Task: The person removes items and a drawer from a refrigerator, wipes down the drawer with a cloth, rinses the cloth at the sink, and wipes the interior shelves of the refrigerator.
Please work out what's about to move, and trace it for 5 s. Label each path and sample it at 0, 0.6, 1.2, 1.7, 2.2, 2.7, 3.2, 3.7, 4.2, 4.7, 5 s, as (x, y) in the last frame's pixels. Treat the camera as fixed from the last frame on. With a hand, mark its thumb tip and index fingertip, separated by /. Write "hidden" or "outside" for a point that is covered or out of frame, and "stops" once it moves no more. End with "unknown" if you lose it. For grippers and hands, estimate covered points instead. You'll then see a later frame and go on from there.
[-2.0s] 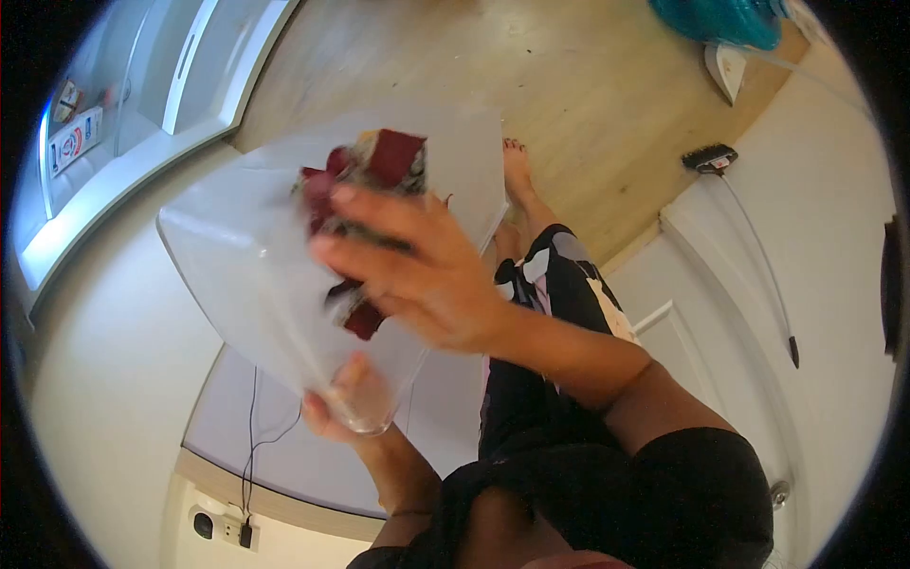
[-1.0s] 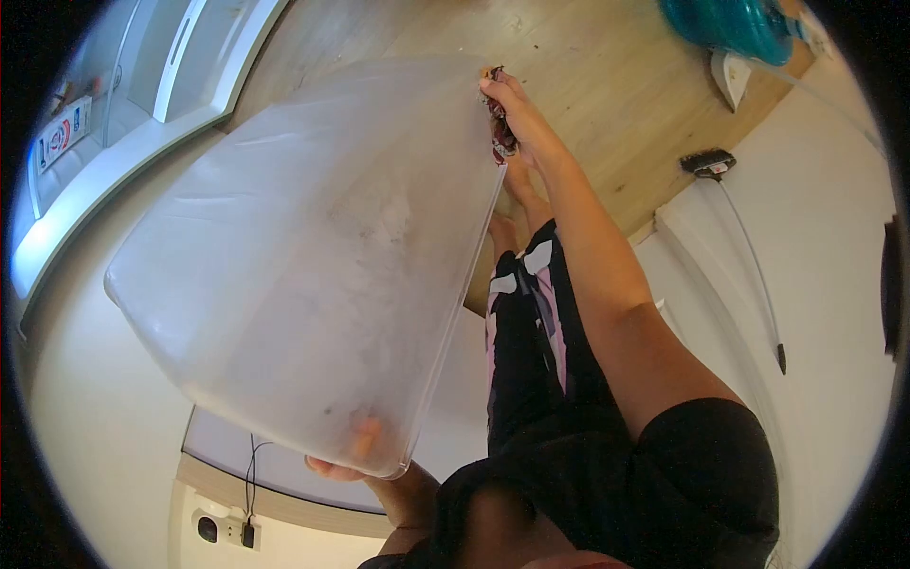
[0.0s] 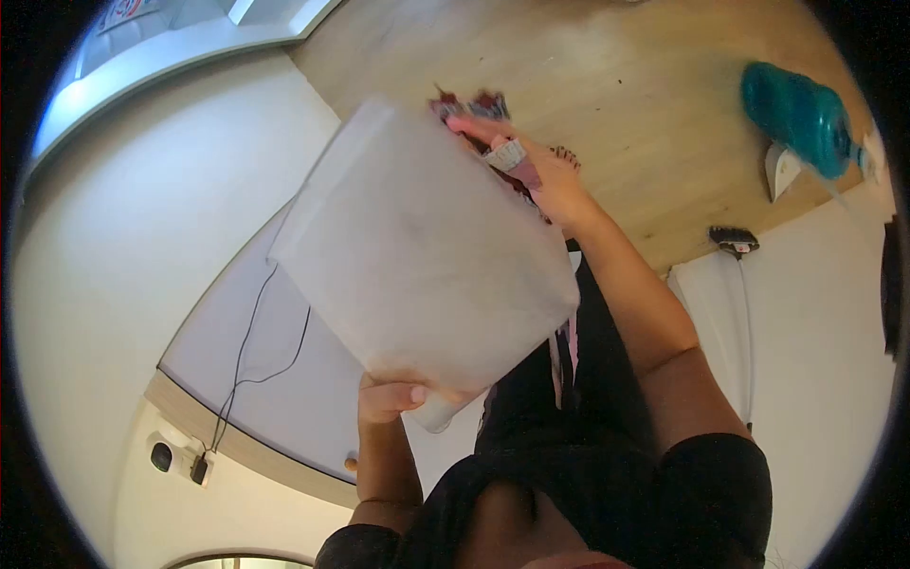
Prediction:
clear plastic refrigerator drawer: (419, 256) (419, 188) (357, 116) (319, 111) (326, 118) (355, 129) (390, 165) (378, 163) (378, 163) (378, 163) hidden
orange and maroon patterned cloth: (483, 131) (535, 137) (481, 134) (422, 150) (478, 144) (466, 144) (575, 167) (531, 191) (764, 246) hidden hidden
left hand: (409, 397)/(430, 376) (427, 279)/(440, 282) (343, 170)/(339, 174) (307, 174)/(308, 173) (350, 201)/(353, 202) (377, 204)/(378, 204) (397, 224)/(398, 224) (421, 255)/(420, 248) (437, 290)/(429, 265) unknown
right hand: (500, 162)/(488, 134) (514, 100)/(510, 109) (452, 116)/(482, 62) (400, 142)/(423, 95) (458, 134)/(471, 133) (453, 139)/(463, 138) (564, 160)/(574, 160) (529, 184)/(534, 182) (800, 249)/(788, 241) unknown

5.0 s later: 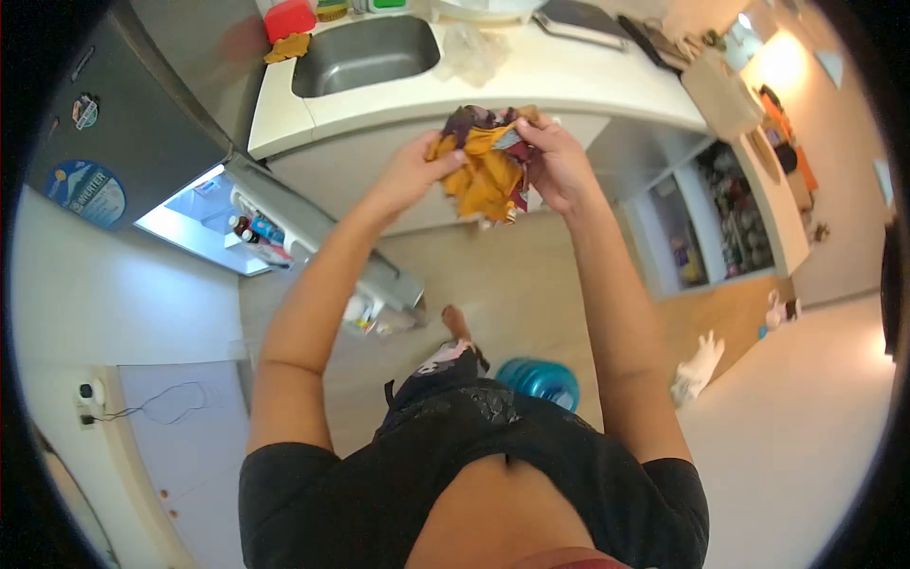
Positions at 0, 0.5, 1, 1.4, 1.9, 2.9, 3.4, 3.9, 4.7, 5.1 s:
orange and maroon patterned cloth: (485, 162) (388, 51) (363, 42) (362, 28) (367, 36) (374, 19) (389, 22) (380, 20) (369, 36) (367, 31)
left hand: (467, 162)/(470, 143) (365, 26)/(388, 32) (352, 32)/(349, 30) (353, 18)/(355, 20) (363, 18)/(359, 24) (347, 9)/(361, 11) (367, 9)/(379, 13) (353, 11)/(367, 12) (345, 26)/(355, 27) (347, 20)/(356, 20)
right hand: (521, 122)/(507, 118) (424, 2)/(424, 12) (362, 3)/(362, 9) (357, 2)/(355, 6) (353, 6)/(353, 12) outside outside outside (359, 5)/(357, 14) (359, 2)/(355, 7)

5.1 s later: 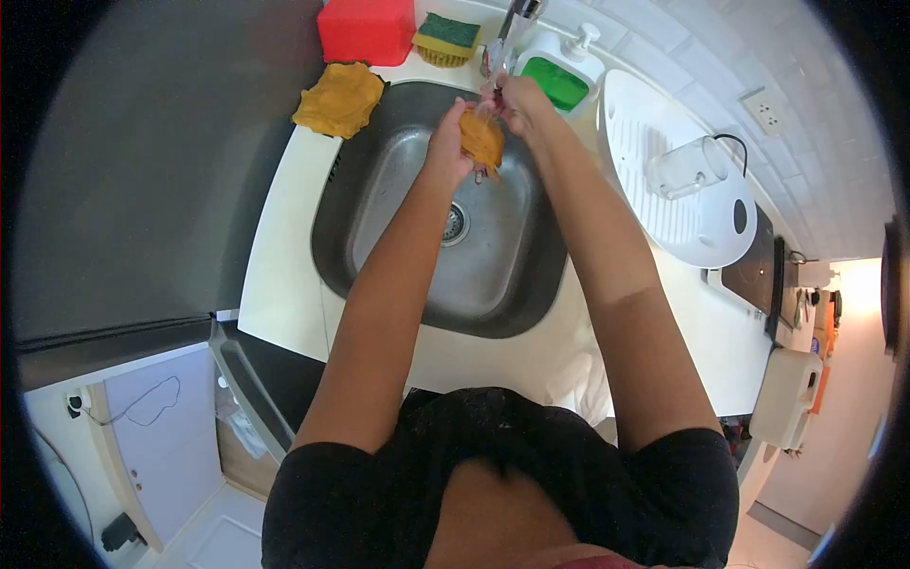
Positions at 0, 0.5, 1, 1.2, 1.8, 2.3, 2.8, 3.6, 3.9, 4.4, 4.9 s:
orange and maroon patterned cloth: (482, 142) (469, 143) (475, 175) (474, 170) (472, 158) (478, 145) (485, 146) (476, 187) (465, 193) (483, 263) (497, 321)
left hand: (458, 100)/(475, 105) (431, 107)/(456, 110) (448, 129)/(472, 135) (455, 125)/(470, 137) (450, 111)/(467, 121) (472, 109)/(470, 106) (480, 107)/(484, 109) (507, 178)/(516, 153) (495, 160)/(510, 153) (469, 143)/(470, 154) (431, 280)/(424, 261)
right hand: (496, 74)/(484, 81) (507, 109)/(486, 126) (459, 128)/(476, 147) (456, 135)/(471, 156) (490, 88)/(486, 104) (494, 76)/(481, 83) (489, 82)/(486, 94) (448, 195)/(436, 191) (433, 205)/(441, 203) (427, 202)/(429, 202) (474, 334)/(480, 311)

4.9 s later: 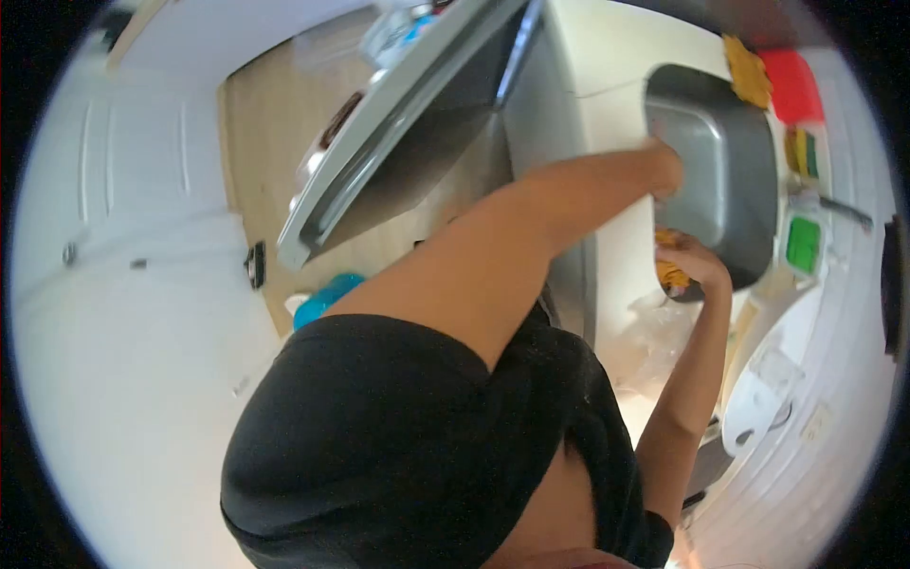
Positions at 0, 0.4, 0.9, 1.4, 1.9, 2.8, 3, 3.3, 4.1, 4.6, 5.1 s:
orange and maroon patterned cloth: (670, 262) (684, 252) (356, 102) (129, 129) (185, 40) outside outside outside outside outside (605, 8)
left hand: (665, 187)/(670, 175) (672, 240)/(676, 207) (290, 68)/(368, 40) (111, 101)/(130, 89) (180, 46)/(190, 20) outside outside outside outside stops
right hand: (658, 245)/(661, 242) (681, 230)/(686, 222) (325, 107)/(392, 40) (131, 136)/(148, 118) (187, 36)/(203, 18) outside outside outside/(567, 6) outside outside outside

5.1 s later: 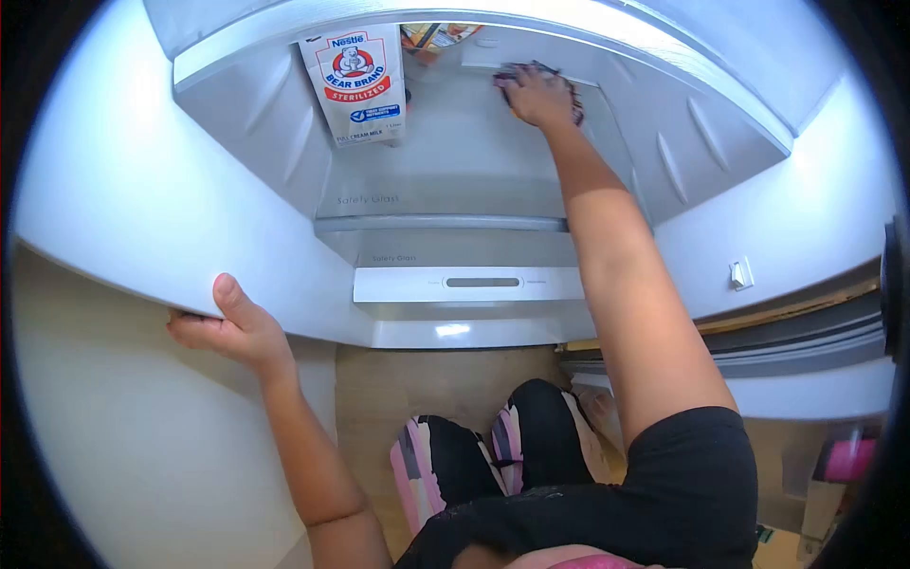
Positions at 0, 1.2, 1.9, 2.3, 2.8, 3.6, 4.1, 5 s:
orange and maroon patterned cloth: (539, 90) (374, 186) (594, 227) (577, 226) (522, 156) (574, 99) (577, 100) (366, 143)
right hand: (515, 93)/(510, 78) (335, 202)/(337, 167) (575, 252)/(570, 224) (611, 231)/(591, 200) (568, 147)/(546, 129) (600, 102)/(583, 83) (603, 101)/(587, 82) (406, 95)/(370, 88)

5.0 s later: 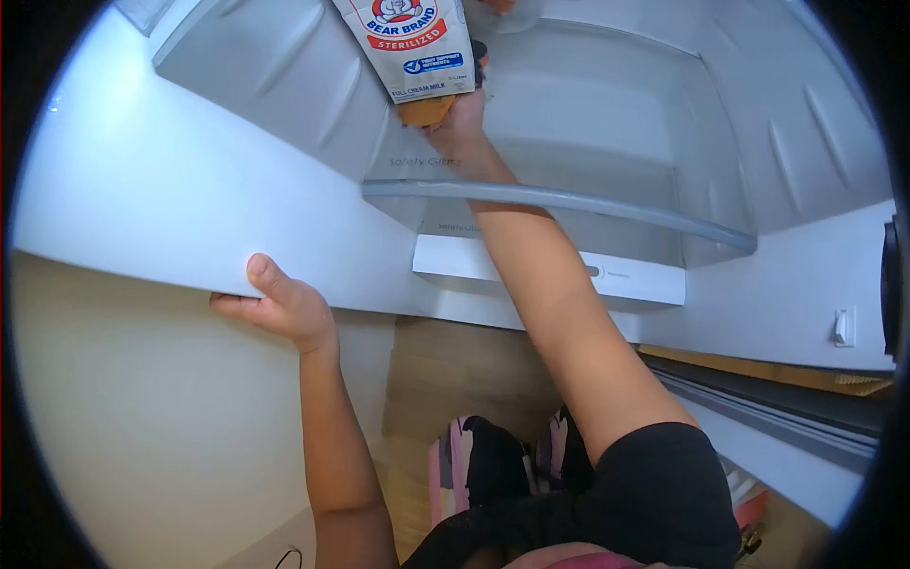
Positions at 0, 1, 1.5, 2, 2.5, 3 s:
orange and maroon patterned cloth: (429, 108) (412, 175) (710, 260) (561, 242) (722, 166) (706, 126)
left hand: (251, 253)/(229, 260) (262, 257)/(242, 275) (262, 247)/(243, 274) (266, 244)/(246, 279) (268, 243)/(248, 281) (260, 246)/(245, 276)
right hand: (475, 55)/(433, 47) (466, 147)/(426, 140) (733, 242)/(716, 218) (571, 240)/(578, 211) (702, 167)/(714, 158) (689, 127)/(697, 113)

